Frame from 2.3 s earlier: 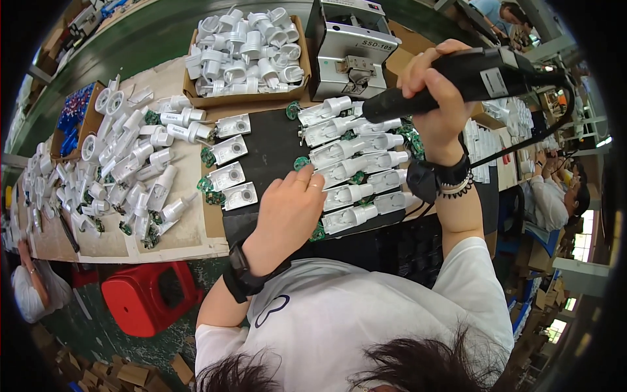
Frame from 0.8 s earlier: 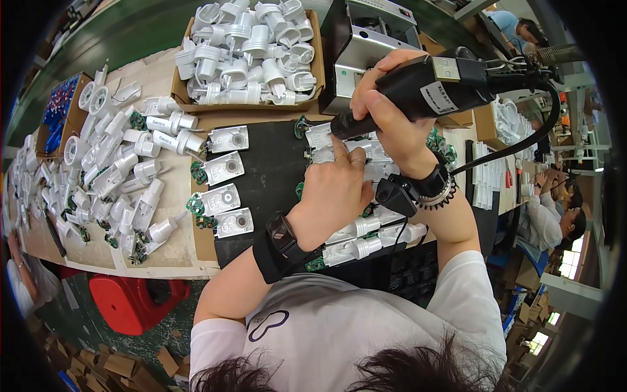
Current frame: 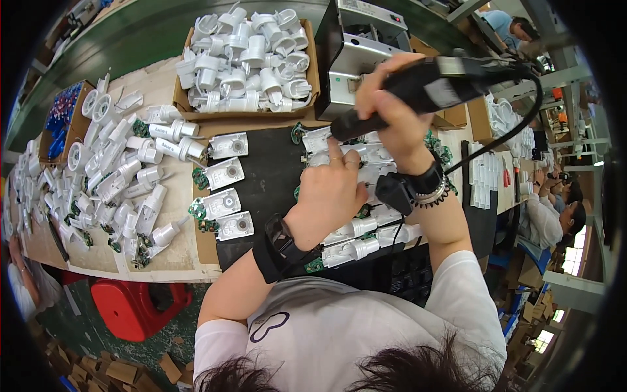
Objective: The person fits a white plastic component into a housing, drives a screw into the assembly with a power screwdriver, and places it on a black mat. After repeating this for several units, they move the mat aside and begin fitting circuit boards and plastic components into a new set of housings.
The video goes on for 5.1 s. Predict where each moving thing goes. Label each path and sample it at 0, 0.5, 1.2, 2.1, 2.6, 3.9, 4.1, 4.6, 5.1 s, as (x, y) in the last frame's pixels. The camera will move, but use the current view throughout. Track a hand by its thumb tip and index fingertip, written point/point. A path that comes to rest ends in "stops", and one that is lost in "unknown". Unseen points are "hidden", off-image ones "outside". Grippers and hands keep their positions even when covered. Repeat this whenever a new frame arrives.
black power screwdriver: (413, 92) (458, 73) (460, 139) (410, 140) (462, 120) (426, 182) (420, 177) (415, 178) (413, 167)
left hand: (355, 184)/(344, 163) (340, 210)/(335, 191) (352, 205)/(341, 188) (353, 210)/(344, 189) (351, 205)/(339, 187) (344, 231)/(341, 212) stops
right hand: (382, 94)/(394, 61) (439, 59)/(449, 37) (436, 136)/(451, 89) (356, 143)/(378, 111) (446, 109)/(462, 73) (382, 189)/(404, 144) (375, 183)/(396, 141) (369, 182)/(391, 145) (363, 177)/(383, 143)

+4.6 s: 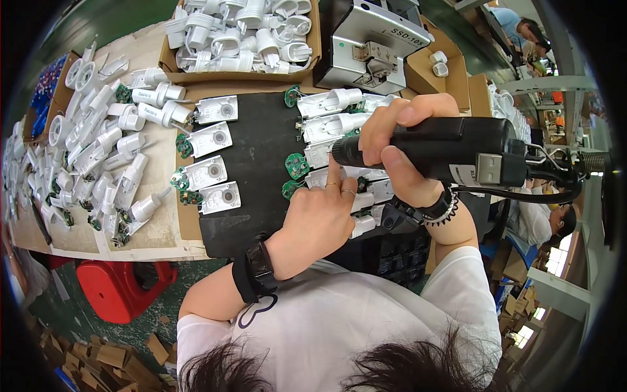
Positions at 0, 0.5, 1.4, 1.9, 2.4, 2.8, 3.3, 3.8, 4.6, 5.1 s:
black power screwdriver: (431, 151) (429, 139) (496, 71) (500, 118) (454, 191) (439, 191) (433, 190) (428, 190) (469, 77) (460, 254)
left hand: (337, 211)/(339, 188) (337, 211)/(339, 187) (333, 201)/(334, 178) (322, 221)/(329, 207) (326, 224)/(334, 203) (323, 225)/(335, 202) (324, 226)/(334, 201) (324, 224)/(333, 200) (314, 234)/(323, 221) (323, 247)/(335, 228)
right hand: (378, 151)/(406, 112) (371, 145)/(397, 109) (476, 51)/(491, 32) (470, 94)/(487, 67) (405, 196)/(433, 151) (384, 194)/(412, 155) (379, 192)/(404, 157) (375, 194)/(397, 161) (455, 61)/(466, 37) (414, 256)/(444, 218)

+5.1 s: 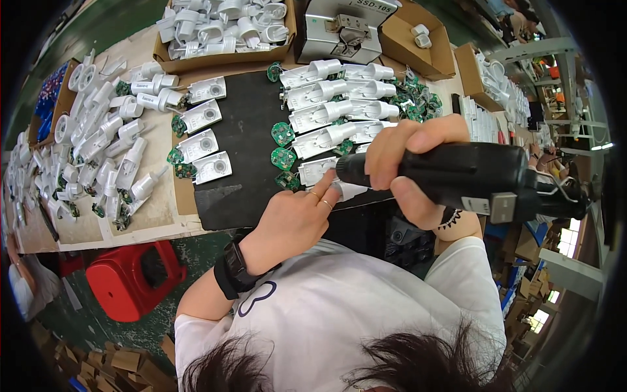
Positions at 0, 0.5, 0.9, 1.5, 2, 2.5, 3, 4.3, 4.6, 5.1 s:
black power screwdriver: (443, 176) (417, 174) (407, 176) outside (477, 109) (431, 217) (415, 218) (500, 107) (505, 188) (481, 193)
left hand: (317, 215)/(328, 195) (318, 215)/(329, 194) (319, 215)/(328, 193) (313, 217)/(324, 199) (313, 231)/(320, 222) (318, 232)/(325, 217) (319, 233)/(326, 214) (367, 209)/(376, 193) (377, 219)/(384, 202) (371, 221)/(378, 203)
right hand: (393, 184)/(416, 137) (364, 185)/(385, 147) (355, 188)/(376, 151) outside (463, 98)/(478, 58) (392, 230)/(421, 194) (371, 231)/(392, 197) (485, 90)/(495, 61) (477, 187)/(498, 155) (446, 195)/(468, 167)

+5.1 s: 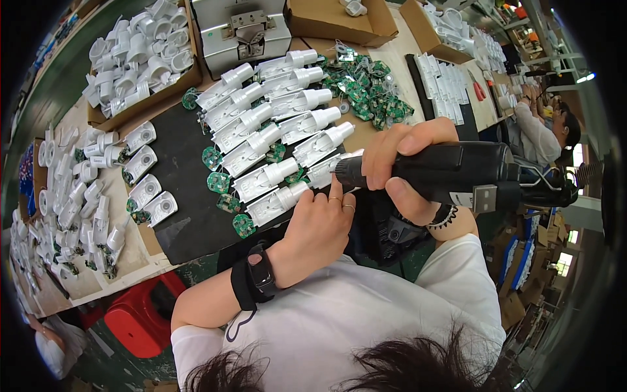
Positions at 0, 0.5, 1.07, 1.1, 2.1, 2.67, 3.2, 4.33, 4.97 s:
black power screwdriver: (433, 173) (418, 175) (435, 7) outside (439, 104) (404, 116) (397, 126) (366, 14) (384, 81)
left hand: (335, 222)/(339, 200) (334, 225)/(341, 199) (337, 215)/(339, 191) (338, 214)/(340, 190) (339, 191)/(338, 168) (340, 196)/(338, 174) (340, 198)/(339, 173) (326, 179)/(327, 147) (331, 180)/(330, 154)
right hand: (381, 188)/(405, 142) (365, 189)/(387, 152) outside outside (398, 111)/(411, 60) (350, 135)/(369, 89) (343, 148)/(360, 104) (309, 24)/outside (331, 97)/(347, 51)

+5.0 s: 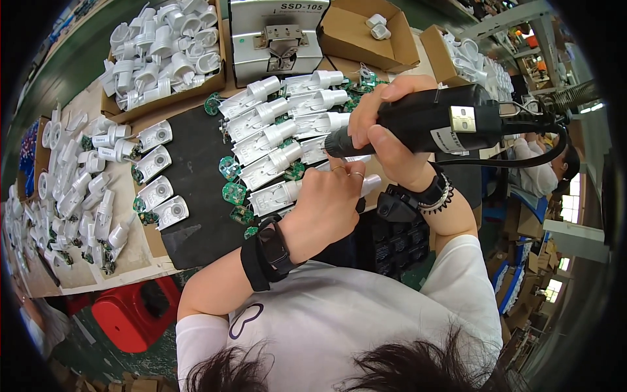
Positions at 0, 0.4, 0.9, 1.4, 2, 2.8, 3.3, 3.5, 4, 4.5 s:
black power screwdriver: (416, 122) (406, 125) (433, 78) outside outside (409, 86) (393, 83) (389, 82) (413, 16) (348, 0)
left hand: (342, 200)/(345, 175) (342, 202)/(345, 178) (341, 197)/(341, 164) (332, 180)/(328, 154) (332, 176)/(330, 152) (339, 179)/(334, 148) (335, 180)/(331, 149) (334, 180)/(331, 147) (337, 176)/(332, 142) (333, 162)/(325, 135)
right hand: (365, 130)/(388, 89) (352, 134)/(374, 97) (391, 74)/(398, 31) outside outside (358, 90)/(376, 48) (343, 90)/(363, 57) (338, 92)/(357, 59) (367, 5)/outside (309, 2)/outside

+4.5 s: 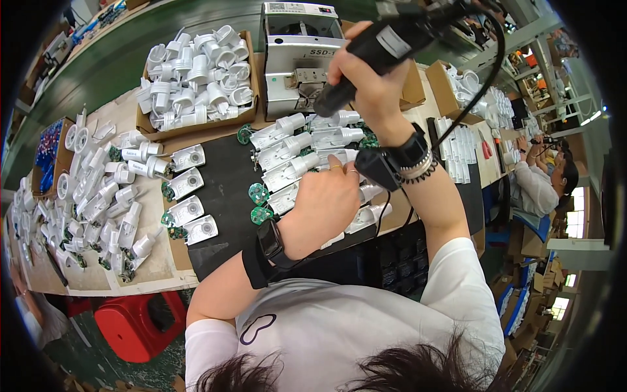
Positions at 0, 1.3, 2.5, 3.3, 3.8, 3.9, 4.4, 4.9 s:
black power screwdriver: (372, 56) (393, 103) (413, 64) (393, 76) (388, 79) (388, 79) (431, 70) (419, 77)
left hand: (350, 193)/(344, 168) (355, 192)/(349, 163) (351, 171)/(345, 141) (358, 175)/(347, 141) (357, 174)/(348, 143) (359, 173)/(349, 142) (356, 168)/(345, 140) (169, 192)/(161, 187)
right hand: (342, 56)/(348, 29) (351, 109)/(364, 84) (378, 57)/(381, 26) (355, 77)/(367, 53) (349, 82)/(361, 59) (348, 84)/(360, 61) (410, 55)/(418, 34) (414, 70)/(437, 51)

